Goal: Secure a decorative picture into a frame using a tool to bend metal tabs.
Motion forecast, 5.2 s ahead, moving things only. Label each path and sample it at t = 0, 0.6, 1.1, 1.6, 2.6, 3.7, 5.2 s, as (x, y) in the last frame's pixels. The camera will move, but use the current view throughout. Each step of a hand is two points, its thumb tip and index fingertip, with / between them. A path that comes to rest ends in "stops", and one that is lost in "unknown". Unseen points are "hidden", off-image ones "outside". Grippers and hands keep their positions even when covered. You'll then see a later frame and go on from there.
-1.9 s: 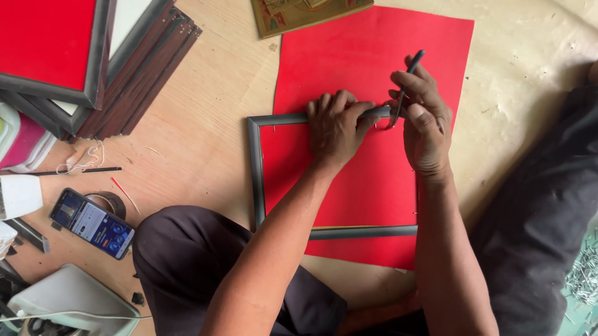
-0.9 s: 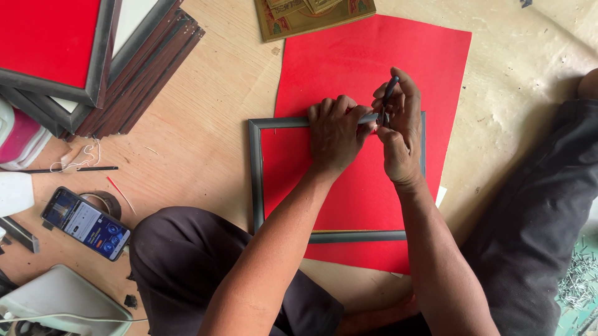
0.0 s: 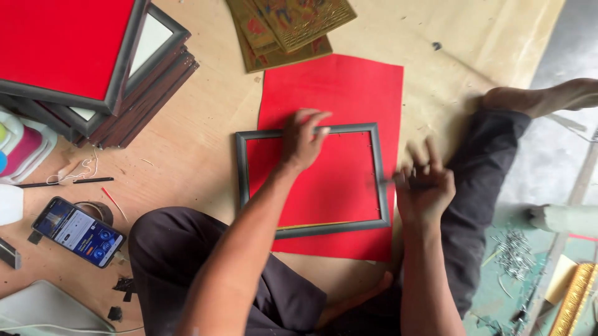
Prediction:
dark grey picture frame with red backing: (313, 181) (314, 187) (315, 189) (319, 186) (317, 190) (319, 192) (312, 191)
metal pliers with dark handles: (406, 177) (378, 232) (350, 286) (417, 268) (541, 281) (457, 178) (355, 195)
left hand: (322, 129)/(322, 115) (254, 169)/(238, 157) (312, 126)/(312, 112) (317, 168)/(299, 132) (302, 171)/(283, 136) (282, 156)/(269, 125) (278, 145)/(270, 131)
right hand: (431, 167)/(423, 139) (377, 206)/(373, 194) (339, 260)/(327, 258) (416, 245)/(407, 249) (535, 268)/(536, 267) (447, 159)/(450, 161) (333, 188)/(339, 189)

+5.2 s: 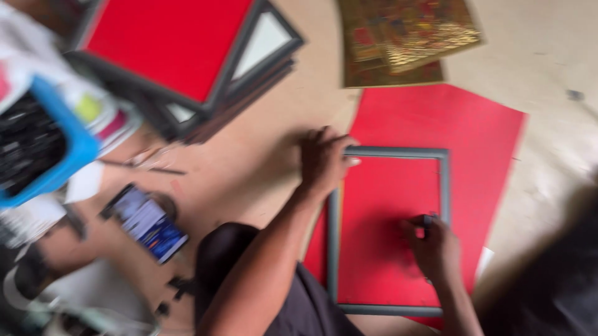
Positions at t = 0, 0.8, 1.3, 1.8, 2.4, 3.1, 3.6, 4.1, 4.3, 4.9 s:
metal pliers with dark handles: (427, 238) (388, 180) (389, 180) (379, 171) (378, 170) (374, 178) (381, 129) (365, 138) (365, 140) (373, 149)
left hand: (357, 162)/(353, 145) (354, 158)/(354, 146) (351, 159)/(354, 144) (351, 158)/(355, 145) (352, 154)/(356, 145) (354, 155)/(355, 145) (354, 154)/(351, 144) (351, 150)/(345, 144) (349, 151)/(345, 144) (355, 157)/(348, 150)
right hand: (403, 223)/(408, 225) (366, 177)/(375, 180) (365, 178)/(374, 180) (361, 170)/(369, 172) (364, 163)/(373, 168) (362, 162)/(366, 160) (392, 129)/(383, 109) (370, 166)/(390, 112) (362, 172)/(393, 112) (384, 153)/(400, 119)

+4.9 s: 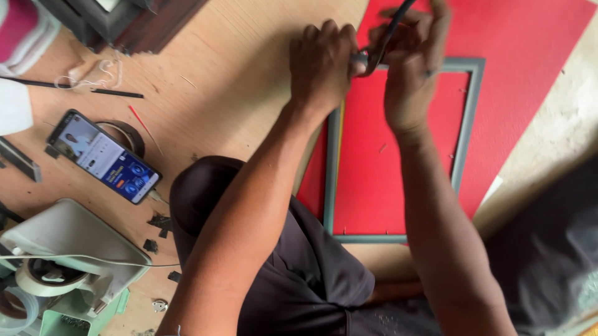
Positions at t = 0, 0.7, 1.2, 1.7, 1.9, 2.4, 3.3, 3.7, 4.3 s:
dark grey picture frame with red backing: (402, 149) (402, 149) (396, 150) (384, 156) stops
metal pliers with dark handles: (383, 42) (400, 136) (464, 98) (460, 100) (465, 118) (493, 121) (482, 48) (476, 48) (477, 49)
left hand: (358, 60)/(349, 49) (356, 63)/(348, 47) (375, 72)/(377, 48) (441, 70)/(447, 55) (442, 69)/(447, 54) (441, 95)/(441, 54) (445, 73)/(430, 56) (438, 71)/(426, 57) (426, 86)/(430, 64)
right hand: (399, 47)/outside (380, 149)/(379, 140) (449, 96)/(456, 101) (442, 91)/(449, 101) (445, 97)/(448, 105) (496, 86)/(493, 66) (495, 70)/(501, 13) (475, 90)/(505, 4) (479, 69)/(501, 13)

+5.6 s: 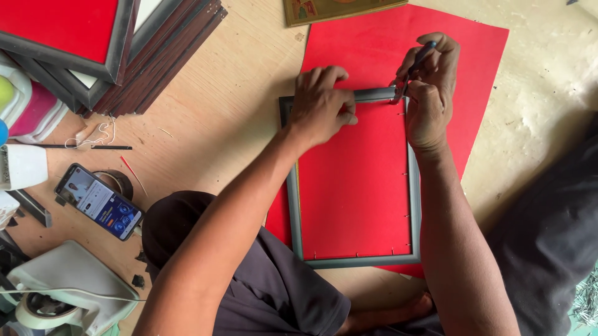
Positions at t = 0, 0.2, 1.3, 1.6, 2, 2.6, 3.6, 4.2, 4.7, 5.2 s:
dark grey picture frame with red backing: (353, 177) (353, 177) (353, 177) (353, 177) (353, 177) (353, 177) (352, 204) (355, 198) (359, 204) (361, 200)
metal pliers with dark handles: (409, 75) (408, 76) (372, 81) (354, 77) (345, 77) (353, 74) (417, 271) outside outside outside
left hand: (355, 121)/(345, 115) (357, 114)/(346, 107) (360, 102)/(349, 91) (343, 98)/(333, 82) (340, 100)/(330, 80) (345, 97)/(335, 86) (318, 193)/(283, 169) (364, 153)/(371, 140) (372, 147)/(381, 136) (372, 143)/(382, 132)
right hand: (417, 90)/(421, 46) (417, 90)/(421, 48) (386, 104)/(403, 41) (359, 124)/(372, 45) (346, 107)/(371, 36) (360, 89)/(361, 48) (428, 239)/(421, 216) outside outside outside

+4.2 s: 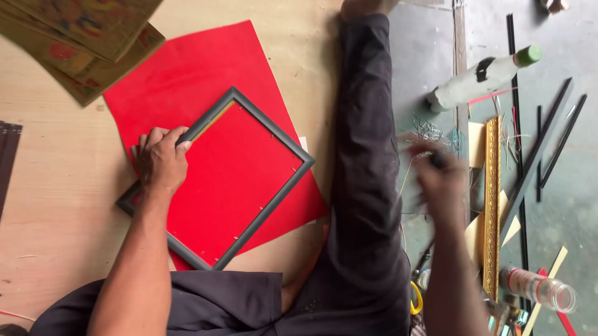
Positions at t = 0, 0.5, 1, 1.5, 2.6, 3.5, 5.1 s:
dark grey picture frame with red backing: (216, 180) (217, 183) (214, 181) (188, 181) (171, 190) stops
metal pliers with dark handles: (435, 168) (453, 164) (472, 168) (332, 137) (234, 111) (211, 91) (199, 99)
left hand: (188, 144)/(186, 132) (188, 136)/(188, 124) (189, 134)/(189, 122) (212, 123)/(196, 109) (209, 114)/(195, 113) (201, 119)/(195, 117) (207, 120)/(197, 114)
right hand: (409, 156)/(405, 145) (441, 155)/(447, 155) (458, 157)/(465, 162) (320, 121)/(321, 122) (220, 119)/(228, 115) (220, 82)/(207, 68) (211, 106)/(194, 71)

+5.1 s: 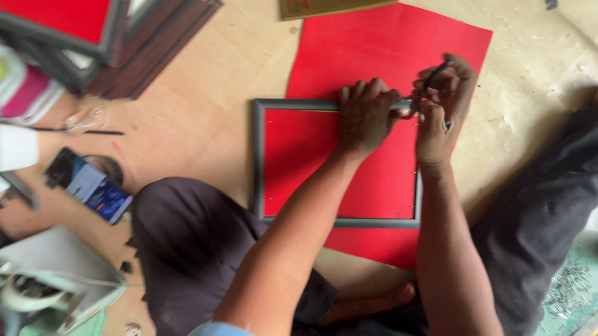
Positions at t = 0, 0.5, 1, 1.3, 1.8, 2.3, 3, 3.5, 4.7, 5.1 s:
metal pliers with dark handles: (426, 91) hidden hidden hidden outside (396, 189) (351, 155) (357, 124) (319, 84) (294, 82)
left hand: (403, 110)/(399, 99) (357, 106)/(351, 85) (288, 97)/(277, 87) (301, 96)/(290, 85) (319, 105)/(315, 94) (318, 101)/(316, 110) (323, 113)/(323, 116) (326, 145)/(316, 126) (314, 111)/(302, 95) (307, 101)/(299, 82)

